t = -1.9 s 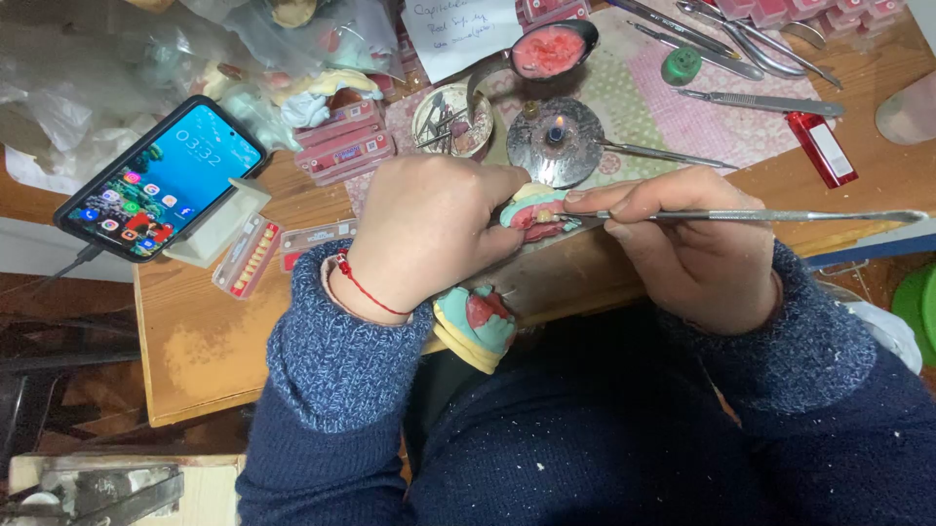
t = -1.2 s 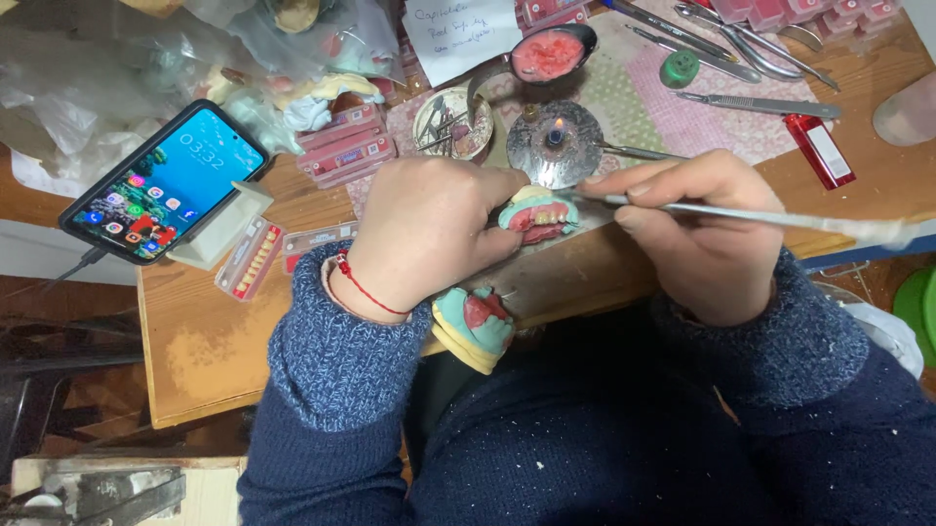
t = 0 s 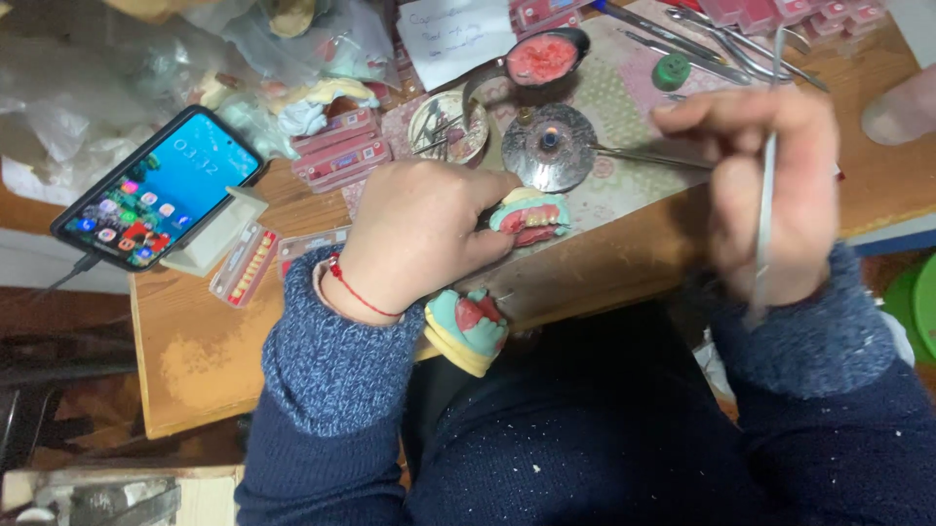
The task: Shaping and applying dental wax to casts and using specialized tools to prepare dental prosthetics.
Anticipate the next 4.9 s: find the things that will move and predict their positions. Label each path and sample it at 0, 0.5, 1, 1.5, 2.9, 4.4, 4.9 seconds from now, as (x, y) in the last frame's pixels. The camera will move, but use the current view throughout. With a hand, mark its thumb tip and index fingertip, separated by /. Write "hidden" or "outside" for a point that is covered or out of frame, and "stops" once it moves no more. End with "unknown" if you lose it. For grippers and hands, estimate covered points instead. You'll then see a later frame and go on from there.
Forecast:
hinged dental articulator with upper and lower casts: (497, 275) (495, 271) (498, 278) (498, 275) (471, 216) (514, 251) (515, 257)
long double-ended metal wax carver: (768, 183) (782, 7) outside outside (653, 138) stops
left hand: (509, 228)/(515, 197) (511, 227)/(515, 199) (507, 236)/(518, 200) (506, 229)/(517, 197) (451, 149)/(436, 102) (505, 205)/(508, 140) (495, 211)/(516, 146)
right hand: (729, 152)/(724, 128) (693, 30)/(681, 19) outside/(611, 17) (644, 0)/(616, 4) (494, 342)/(536, 140) (503, 315)/(524, 163) (500, 322)/(517, 177)

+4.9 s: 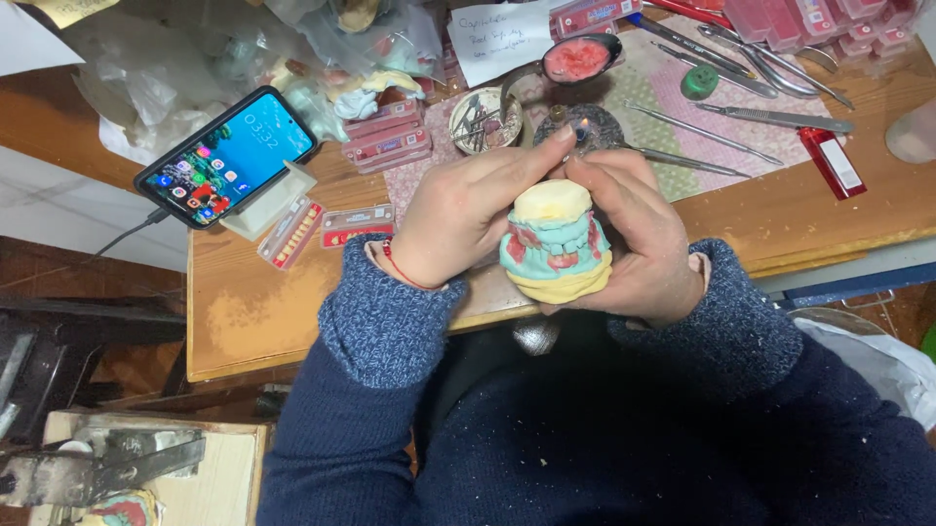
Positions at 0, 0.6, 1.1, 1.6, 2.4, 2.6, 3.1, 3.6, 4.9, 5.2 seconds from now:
hinged dental articulator with upper and lower casts: (554, 243) (561, 240) (559, 243) (558, 245) (570, 243) (577, 237) (574, 256) (544, 251) (430, 214) (427, 208)
left hand: (538, 197)/(568, 132) (513, 250)/(558, 165) (520, 248)/(561, 169) (520, 248)/(558, 172) (541, 236)/(560, 159) (528, 227)/(555, 163) (531, 252)/(559, 152) (520, 225)/(546, 165) (412, 192)/(356, 159) (426, 215)/(358, 163)
right hand: (532, 306)/(566, 164) (532, 280)/(575, 163) (528, 271)/(576, 168) (534, 277)/(570, 170) (543, 291)/(579, 164) (569, 309)/(586, 162) (601, 333)/(564, 182) (562, 296)/(583, 209) (679, 176)/(688, 170) (728, 187)/(721, 191)

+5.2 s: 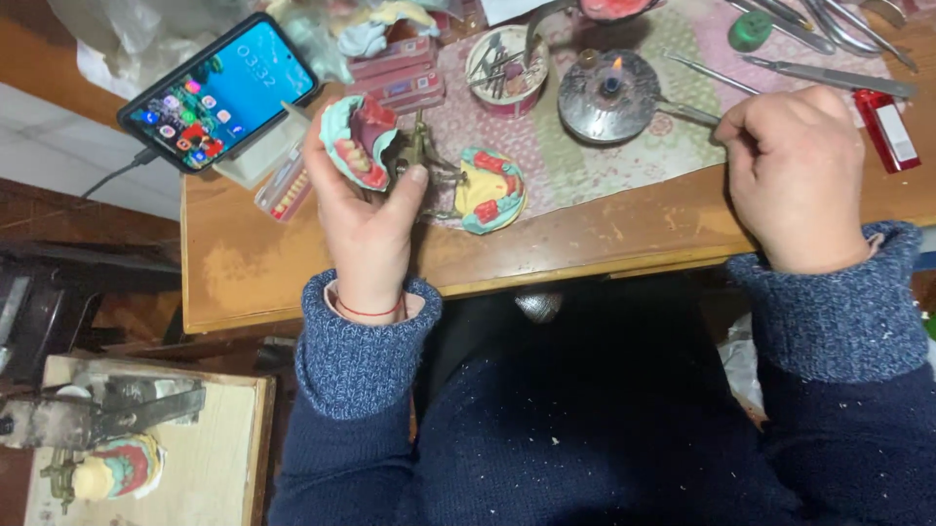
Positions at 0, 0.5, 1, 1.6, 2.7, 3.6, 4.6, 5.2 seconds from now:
hinged dental articulator with upper and lower casts: (421, 165) (421, 162) (421, 179) (427, 173) (421, 184) stops
metal wax spatula: (709, 118) (740, 124) (709, 117) (711, 113) (733, 26) (613, 238) (549, 274) (520, 258)
left hand: (420, 172)/(345, 112) (450, 259)/(428, 234) (496, 243)/(483, 211) (503, 235)/(487, 202) (498, 238)/(482, 208) (505, 239)/(490, 208) stops
right hand: (747, 148)/(739, 152) (699, 120)/(688, 107) (700, 118)/(669, 100) (707, 112)/(679, 98) (710, 33)/(698, 21) (591, 237)/(603, 230) (533, 270)/(557, 273) (520, 272)/(530, 276)

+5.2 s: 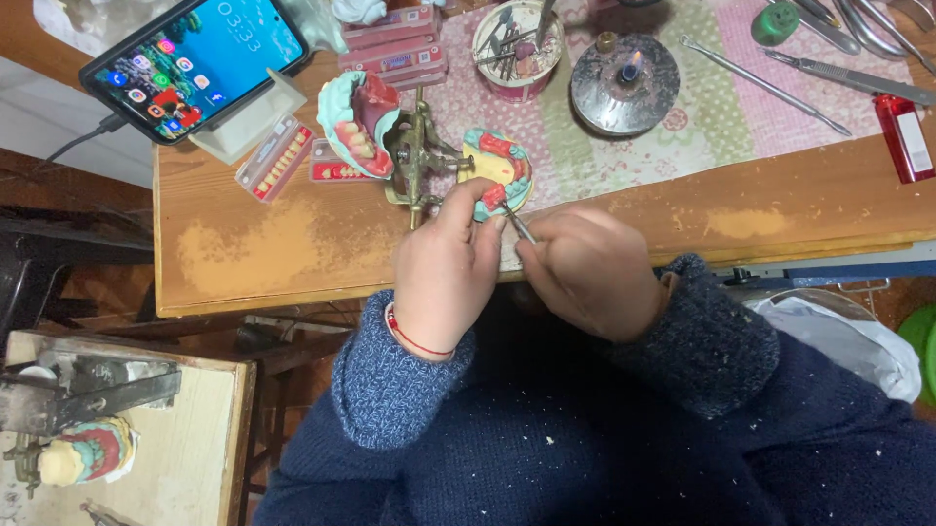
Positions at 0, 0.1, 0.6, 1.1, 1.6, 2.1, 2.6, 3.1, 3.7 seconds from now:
metal wax spatula: (529, 238) (554, 244) (592, 240) (578, 248) (576, 250) (560, 264) (580, 234) (577, 243) (567, 240)
right hand: (519, 253)/(530, 257) (528, 243)/(546, 248) (555, 225)/(586, 230) (539, 236)/(571, 240) (535, 238)/(565, 243) (525, 251)/(548, 252) (532, 218)/(558, 225) (534, 232)/(565, 235) (524, 228)/(549, 229)

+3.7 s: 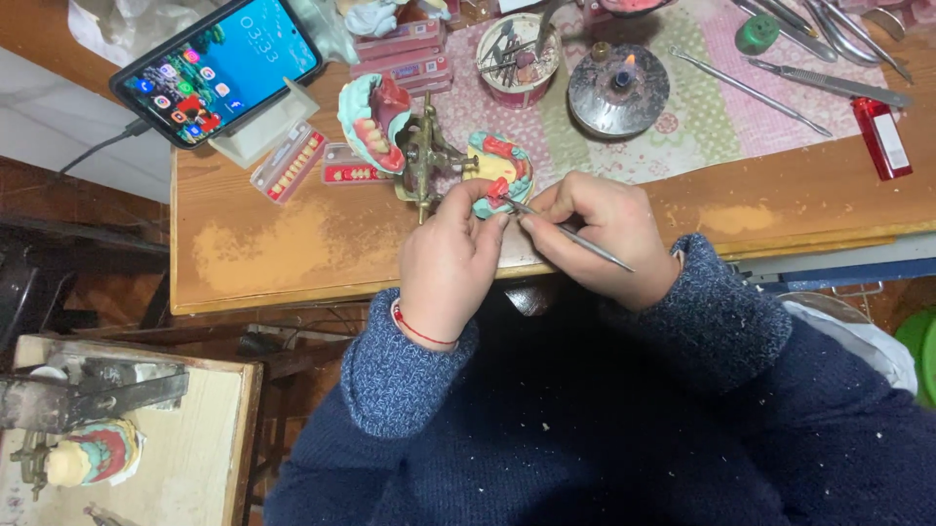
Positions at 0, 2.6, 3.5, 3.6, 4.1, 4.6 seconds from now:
hinged dental articulator with upper and lower casts: (430, 150) (439, 128) (422, 125) (417, 129) (420, 126) (446, 138)
metal wax spatula: (570, 235) hidden (744, 69) (753, 76) stops
left hand: (501, 212)/(486, 186) (491, 217)/(481, 192) (431, 172)/(347, 76) (440, 174)/(367, 82) (428, 160)/(385, 85) (449, 164)/(415, 83)

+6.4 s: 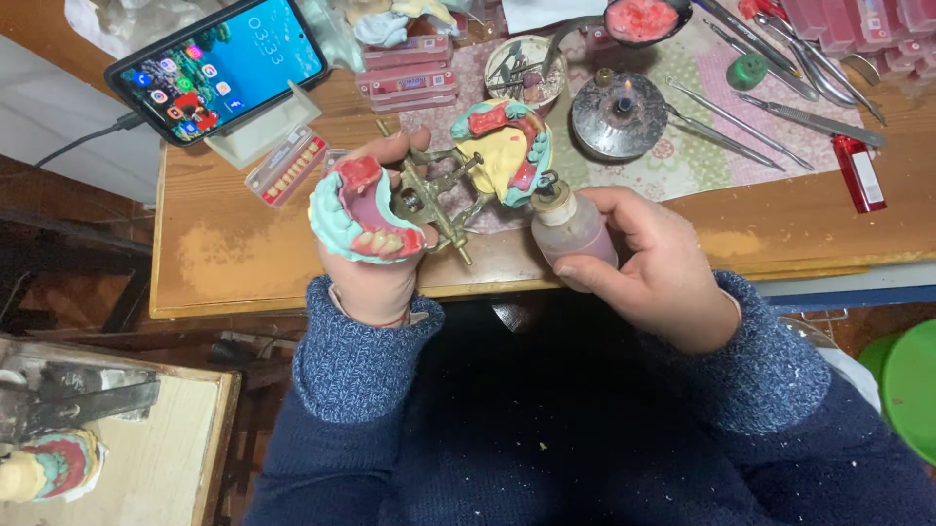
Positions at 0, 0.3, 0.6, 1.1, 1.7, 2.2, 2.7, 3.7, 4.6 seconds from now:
hinged dental articulator with upper and lower casts: (431, 190) (426, 192) (425, 191) (444, 202) (447, 222) (455, 221) (468, 220) (465, 228) (466, 229)
translucent plastic torch bottle: (570, 231) (569, 231) (575, 225) (666, 190) outside stops
flat-handled metal scalpel: (816, 121) (816, 121) (816, 121) (816, 121) (816, 121) (788, 103) (670, 226) (565, 242) (564, 236)
left hand: (450, 231)/(393, 156) (445, 233)/(392, 146) (443, 231)/(388, 156) (457, 237)/(408, 164) (454, 251)/(421, 183) (463, 264)/(416, 166) (384, 129)/(393, 85) (532, 199)/(546, 184) (532, 196)/(544, 187)
right hand: (565, 267)/(568, 204) (563, 270)/(570, 206) (568, 263)/(576, 199) (670, 222)/(708, 159) outside (822, 112)/(827, 121) (685, 229)/(686, 215) (577, 251)/(572, 235) (571, 251)/(582, 246)

